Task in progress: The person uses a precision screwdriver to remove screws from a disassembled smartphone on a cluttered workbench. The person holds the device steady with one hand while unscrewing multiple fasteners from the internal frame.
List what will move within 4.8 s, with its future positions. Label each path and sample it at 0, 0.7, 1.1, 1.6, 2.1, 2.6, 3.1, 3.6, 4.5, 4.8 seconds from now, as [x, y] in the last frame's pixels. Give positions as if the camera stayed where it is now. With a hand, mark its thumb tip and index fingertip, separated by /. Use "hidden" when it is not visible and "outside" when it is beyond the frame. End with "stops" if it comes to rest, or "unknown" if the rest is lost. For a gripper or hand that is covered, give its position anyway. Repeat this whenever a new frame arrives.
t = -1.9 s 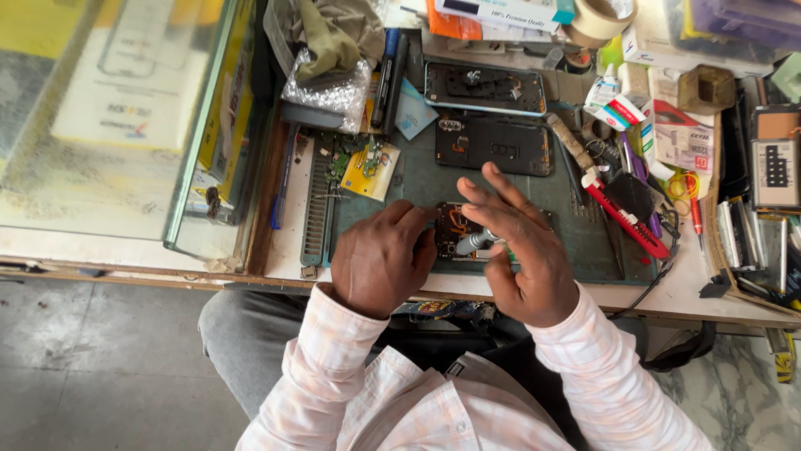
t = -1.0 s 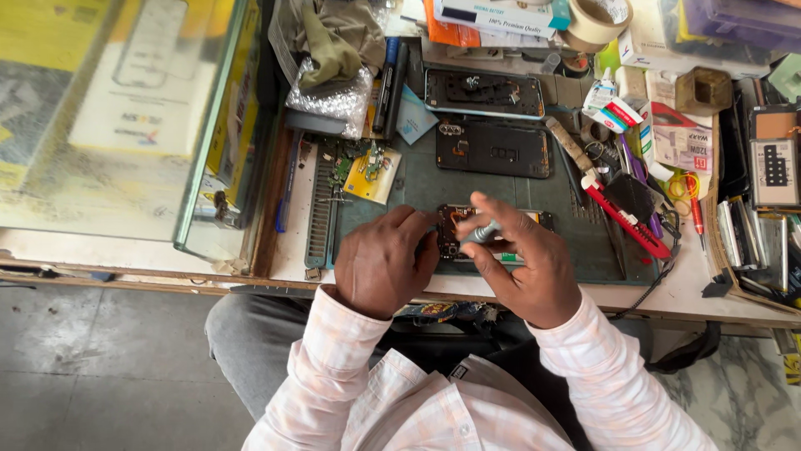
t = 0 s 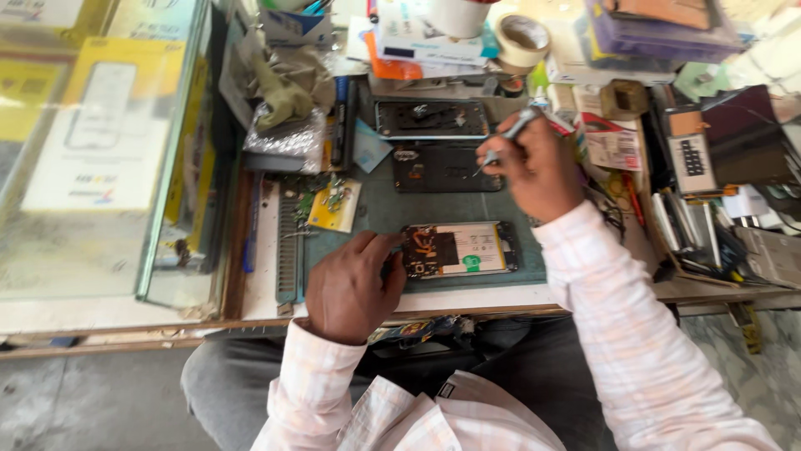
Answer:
silver-grey precision screwdriver: [506, 139] [498, 140] [503, 137] [450, 213] [438, 228] [427, 238] [432, 238] [433, 239] [432, 233] [432, 230]
right hand: [495, 140]/[505, 129] [487, 138]/[498, 132] [486, 141]/[498, 130] [441, 226]/[445, 175] [422, 244]/[428, 203] [426, 249]/[407, 211] [446, 239]/[415, 198] [451, 234]/[418, 201] [449, 239]/[417, 198] [438, 236]/[413, 194]

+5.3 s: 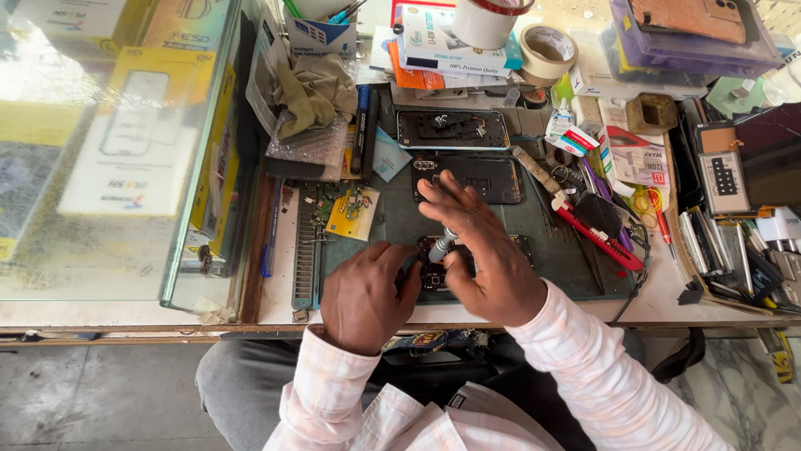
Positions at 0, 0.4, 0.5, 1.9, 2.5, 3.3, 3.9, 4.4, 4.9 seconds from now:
silver-grey precision screwdriver: [443, 246] [441, 247] [443, 247] [445, 251] [454, 238] [511, 152] [519, 152] [476, 234] [448, 265]
right hand: [457, 255]/[426, 205] [442, 260]/[424, 210] [453, 257]/[424, 209] [463, 254]/[432, 212] [454, 251]/[458, 188] [499, 146]/[514, 141] [514, 141]/[523, 139] [460, 248]/[481, 205] [431, 282]/[441, 244]

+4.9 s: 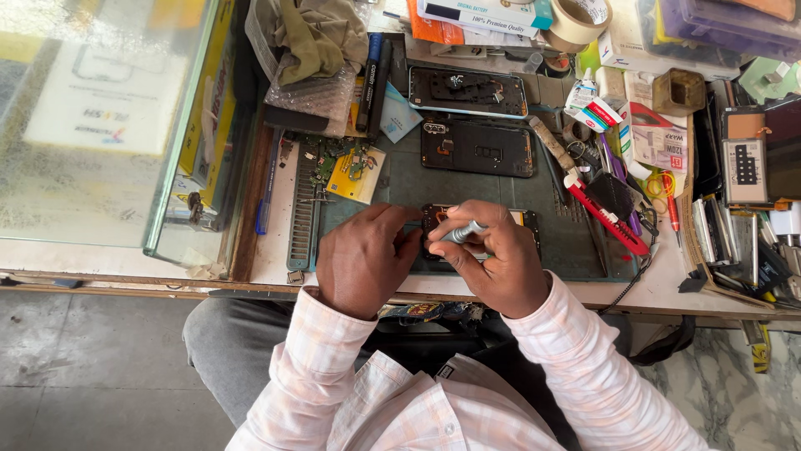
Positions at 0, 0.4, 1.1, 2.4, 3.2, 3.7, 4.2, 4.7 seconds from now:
silver-grey precision screwdriver: [458, 234] [452, 242] [452, 237] [456, 240] [455, 237] [458, 235] [455, 242] [487, 215]
right hand: [437, 250]/[453, 210] [441, 255]/[440, 210] [459, 237]/[442, 190] [468, 236]/[443, 200] [469, 242]/[441, 194] [466, 242]/[448, 191] [459, 251]/[447, 203] [479, 228]/[516, 148]

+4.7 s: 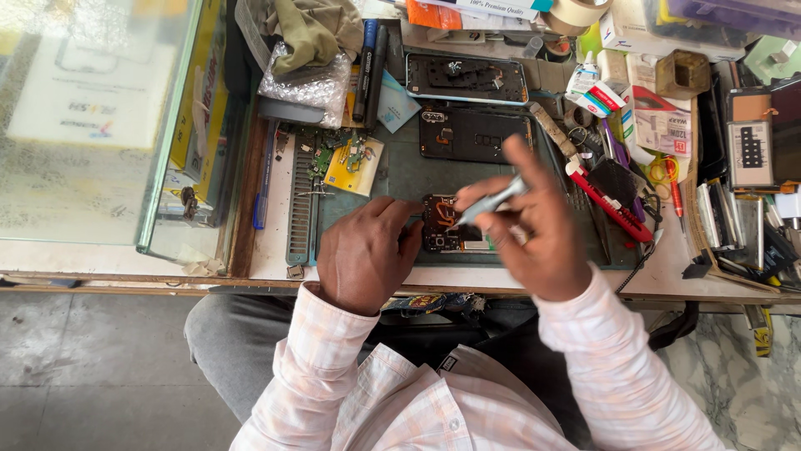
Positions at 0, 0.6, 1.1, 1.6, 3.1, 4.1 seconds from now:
silver-grey precision screwdriver: [487, 204] [546, 113] [550, 108] [509, 165] [477, 176] [475, 170]
left hand: [418, 225]/[417, 208] [420, 222]/[416, 208] [426, 225]/[415, 209] [442, 245]/[429, 215] [443, 255]/[431, 222] [446, 255]/[433, 219]
right hand: [479, 218]/[516, 135] [536, 108]/[550, 98] [535, 107]/[544, 102] [490, 180]/[506, 120] [443, 193]/[476, 146] [478, 183]/[459, 137]

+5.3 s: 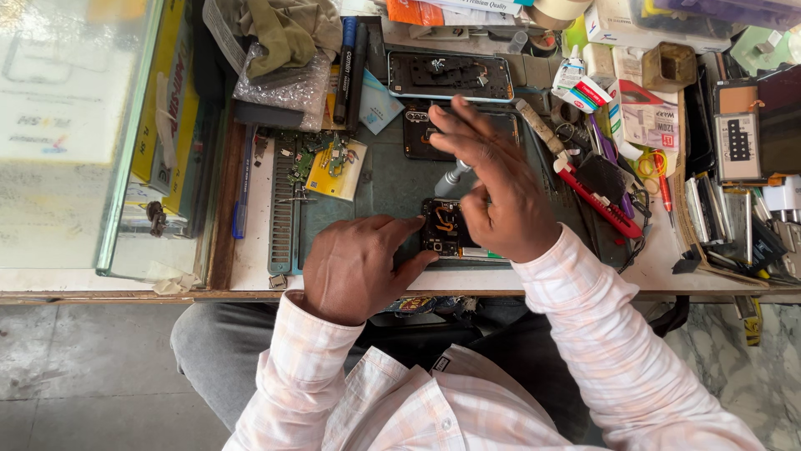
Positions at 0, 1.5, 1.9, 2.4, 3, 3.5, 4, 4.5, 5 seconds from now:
silver-grey precision screwdriver: [452, 178] [461, 174] [469, 166] [521, 106] [523, 107] [510, 125] [450, 179] [452, 180] [457, 183]
left hand: [430, 259]/[419, 223] [429, 258]/[416, 226] [429, 258]/[415, 224] [425, 259]/[410, 226] [427, 257]/[413, 222] [428, 255]/[414, 220] [429, 256]/[409, 238] stops
right hand: [476, 185]/[436, 134] [449, 190]/[456, 125] [466, 179]/[487, 103] [508, 120]/[524, 74] [516, 103]/[521, 98] [501, 122]/[504, 117] [438, 195]/[445, 137] [436, 199]/[446, 146] [430, 202]/[453, 151]

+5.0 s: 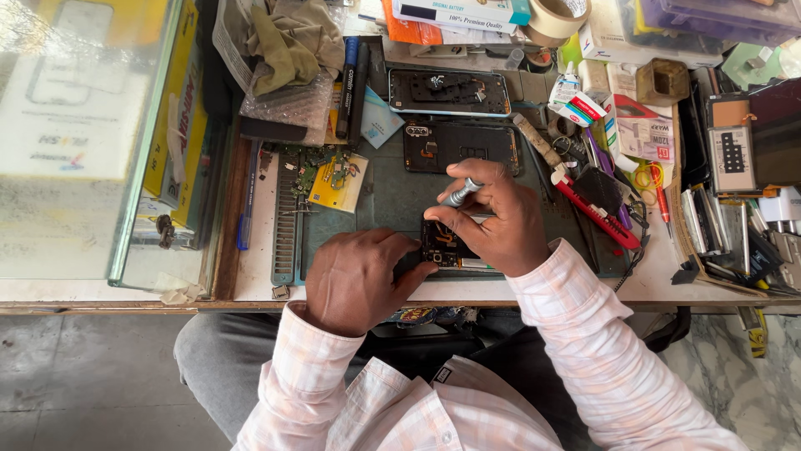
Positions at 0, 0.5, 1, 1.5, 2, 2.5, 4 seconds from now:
right hand: [432, 215]/[454, 165] [444, 214]/[438, 165] [476, 206]/[445, 155] [477, 203]/[433, 165] [465, 203]/[431, 157] [462, 206]/[435, 161] [456, 209]/[461, 146]

